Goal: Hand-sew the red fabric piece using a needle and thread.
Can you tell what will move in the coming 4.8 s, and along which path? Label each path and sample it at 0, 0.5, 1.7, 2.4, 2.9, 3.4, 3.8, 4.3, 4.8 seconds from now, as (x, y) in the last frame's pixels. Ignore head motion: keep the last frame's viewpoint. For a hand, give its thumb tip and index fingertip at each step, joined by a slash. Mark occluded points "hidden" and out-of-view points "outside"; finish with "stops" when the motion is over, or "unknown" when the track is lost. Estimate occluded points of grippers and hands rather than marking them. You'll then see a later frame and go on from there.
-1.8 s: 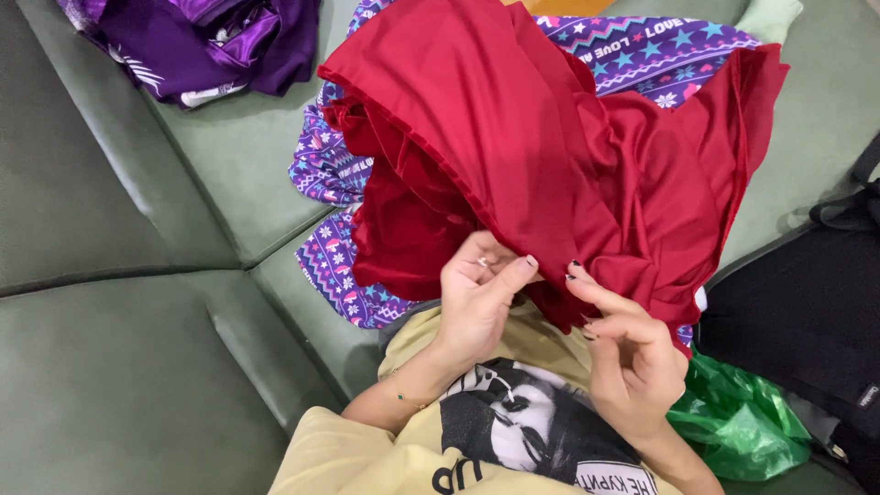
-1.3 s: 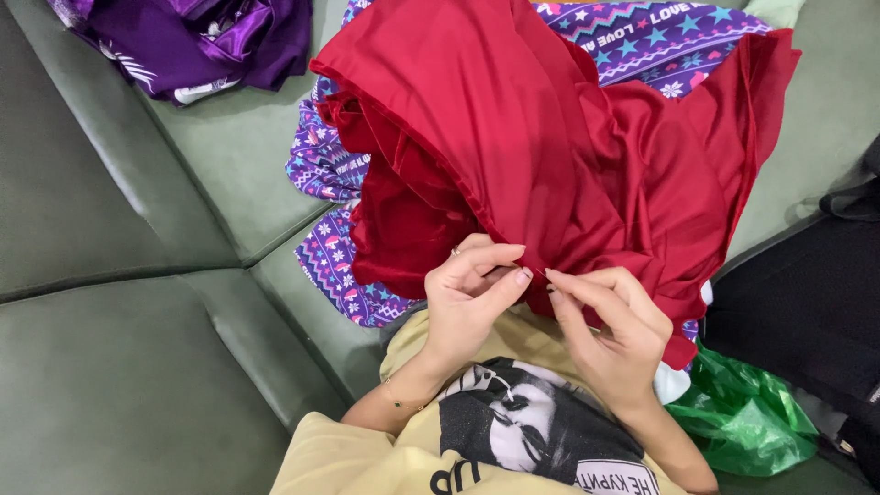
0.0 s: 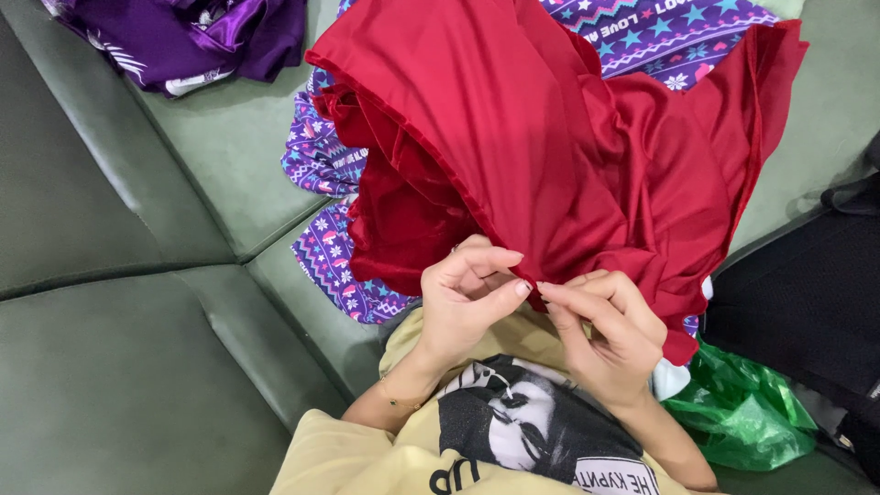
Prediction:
left hand: (526, 288)/(517, 257) (531, 290)/(521, 254) (515, 276)/(509, 248) (519, 284)/(514, 247) (520, 285)/(513, 256) (511, 277)/(506, 255) (513, 281)/(505, 255) (511, 281)/(506, 254) (512, 290)/(507, 256)
right hand: (549, 293)/(549, 282) (541, 290)/(548, 293) (547, 281)/(541, 286) (544, 280)/(540, 289) (533, 283)/(537, 289) (541, 284)/(535, 289) (537, 287)/(534, 289) (547, 288)/(537, 290) (540, 291)/(537, 297)

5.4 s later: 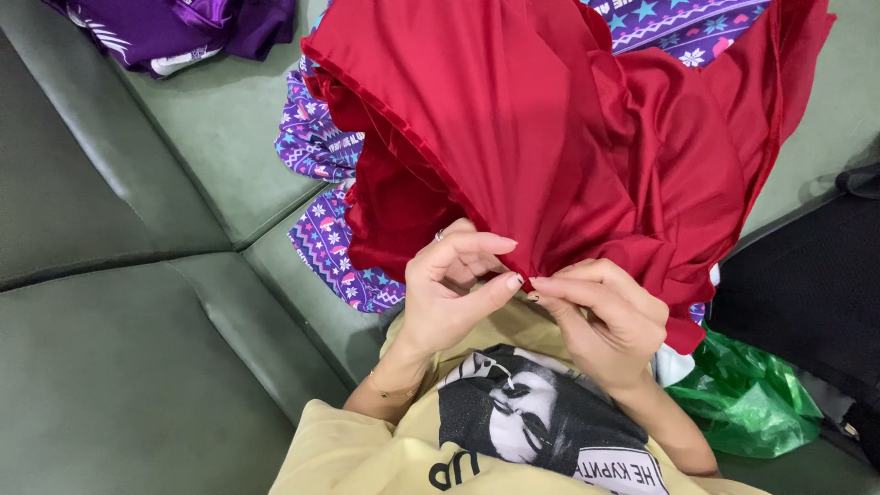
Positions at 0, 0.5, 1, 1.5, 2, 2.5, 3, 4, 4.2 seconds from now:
sewing needle with thread: (528, 286) (528, 276) (530, 282) (521, 279) (518, 279) (519, 281) (521, 281) (514, 274) (514, 274)
left hand: (517, 279)/(510, 242) (514, 274)/(506, 246) (516, 282)/(511, 240) (503, 265)/(494, 248) (500, 270)/(490, 245) (509, 274)/(499, 249) (507, 275)/(500, 241) (500, 269)/(489, 245) (505, 270)/(490, 253)

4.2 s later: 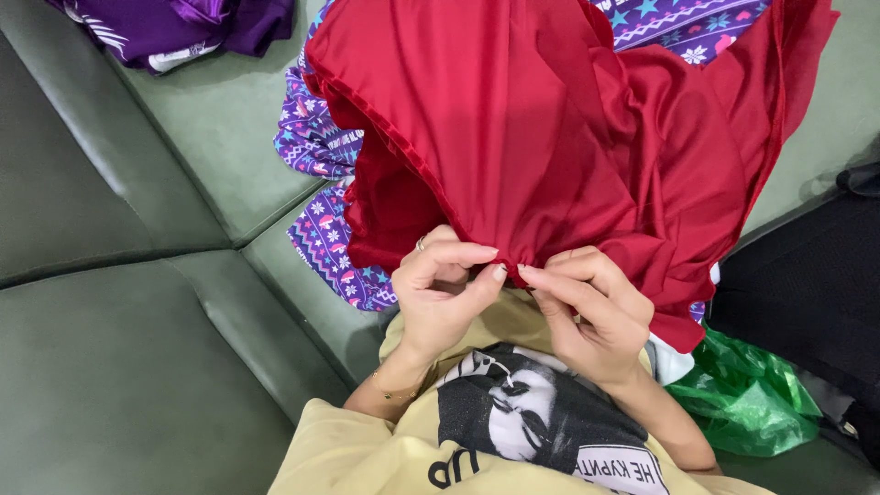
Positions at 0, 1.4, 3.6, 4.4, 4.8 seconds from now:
sewing needle with thread: (516, 272) (537, 245) hidden (579, 299) (544, 278)
left hand: (506, 268)/(491, 252) (527, 255)/(532, 226) (556, 275)/(565, 253) (520, 245)/(460, 211) (525, 271)/(514, 236)
right hand: (535, 274)/(527, 277) (553, 237)/(557, 225) (876, 368)/outside (599, 288)/(592, 298) (563, 283)/(558, 274)

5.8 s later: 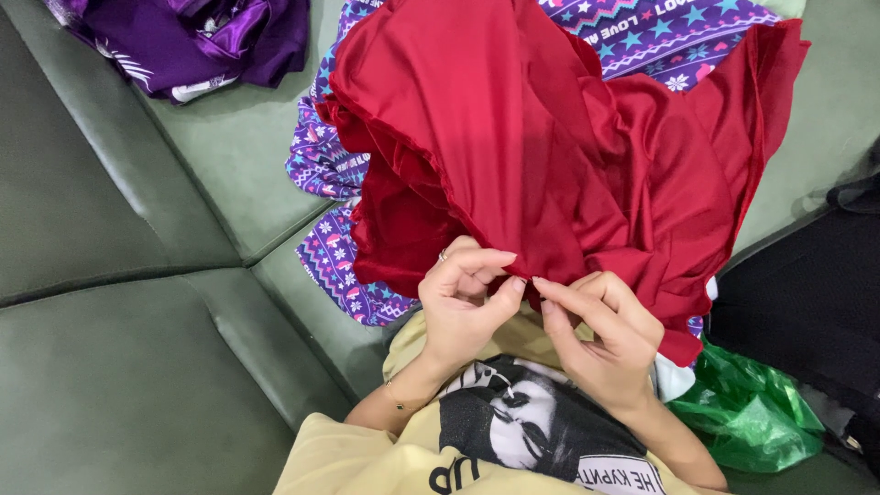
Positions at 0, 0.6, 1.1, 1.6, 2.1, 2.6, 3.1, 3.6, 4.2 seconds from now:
left hand: (520, 276)/(509, 256) (524, 286)/(513, 255) (524, 294)/(514, 264) (523, 288)/(510, 246) (511, 280)/(500, 252) (513, 284)/(502, 257) (515, 290)/(507, 251) stops
right hand: (547, 293)/(542, 279) (539, 296)/(541, 285) (544, 296)/(542, 290) (539, 287)/(546, 291) (550, 289)/(532, 287) (541, 295)/(530, 293) (554, 286)/(535, 294) (537, 296)/(531, 299) (543, 287)/(538, 293)

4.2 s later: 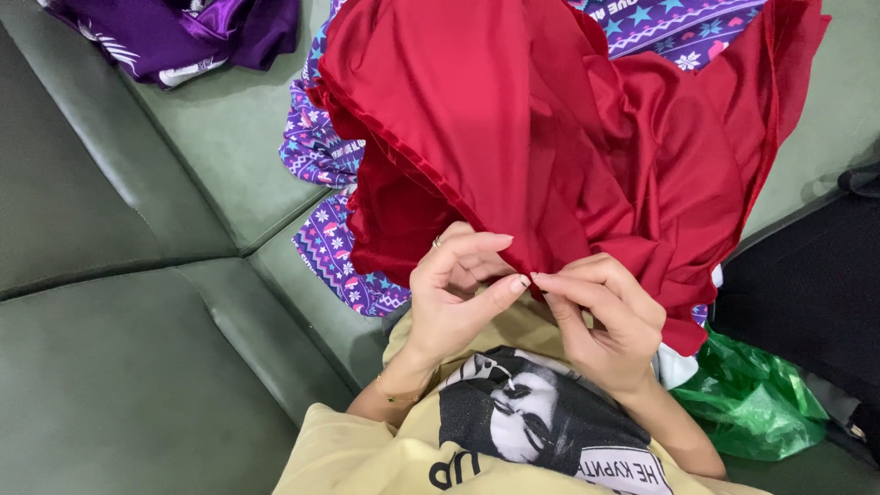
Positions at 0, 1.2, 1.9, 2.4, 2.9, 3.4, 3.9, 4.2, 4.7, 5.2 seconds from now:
sewing needle with thread: (531, 282) (520, 280) (518, 285) (519, 284) (521, 285) (518, 272) (511, 272) (510, 273) (513, 278) (512, 281)
left hand: (520, 280)/(507, 237) (508, 275)/(501, 241) (511, 280)/(504, 243) (508, 277)/(501, 243) (511, 279)/(506, 240) (505, 270)/(496, 241) (492, 266)/(484, 240) (500, 268)/(490, 244) (501, 270)/(492, 240) (505, 274)/(495, 252)
right hand: (546, 279)/(540, 285) (553, 278)/(534, 282) (547, 280)/(530, 287) (535, 282)/(529, 286) (540, 270)/(532, 286) (544, 266)/(525, 275) (541, 267)/(522, 275) (534, 270)/(518, 278) (548, 272)/(526, 281) (535, 273)/(522, 284)

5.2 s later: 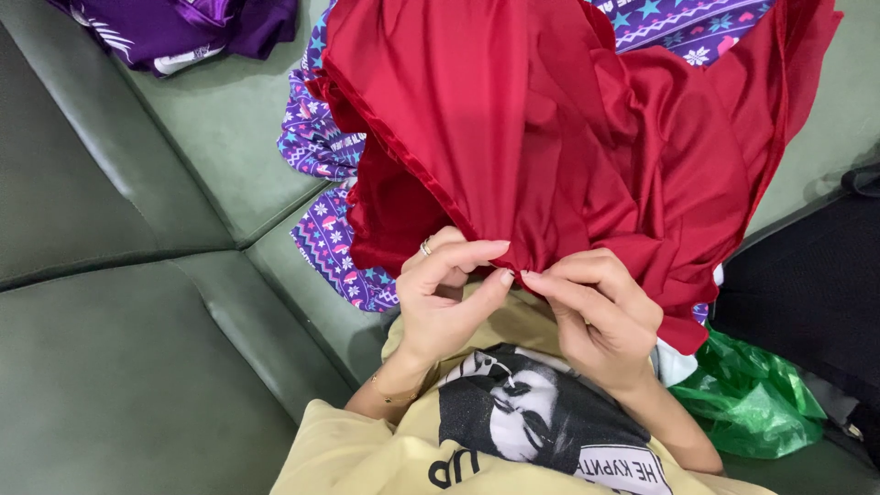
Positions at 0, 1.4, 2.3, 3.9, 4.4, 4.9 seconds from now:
left hand: (511, 271)/(501, 248) (495, 267)/(483, 239) (508, 277)/(504, 231) (534, 269)/(538, 271) (502, 238)/(525, 267) (537, 268)/(540, 260)
right hand: (542, 270)/(528, 281) (545, 265)/(523, 275) (542, 275)/(523, 284) (689, 173)/(699, 184) unknown

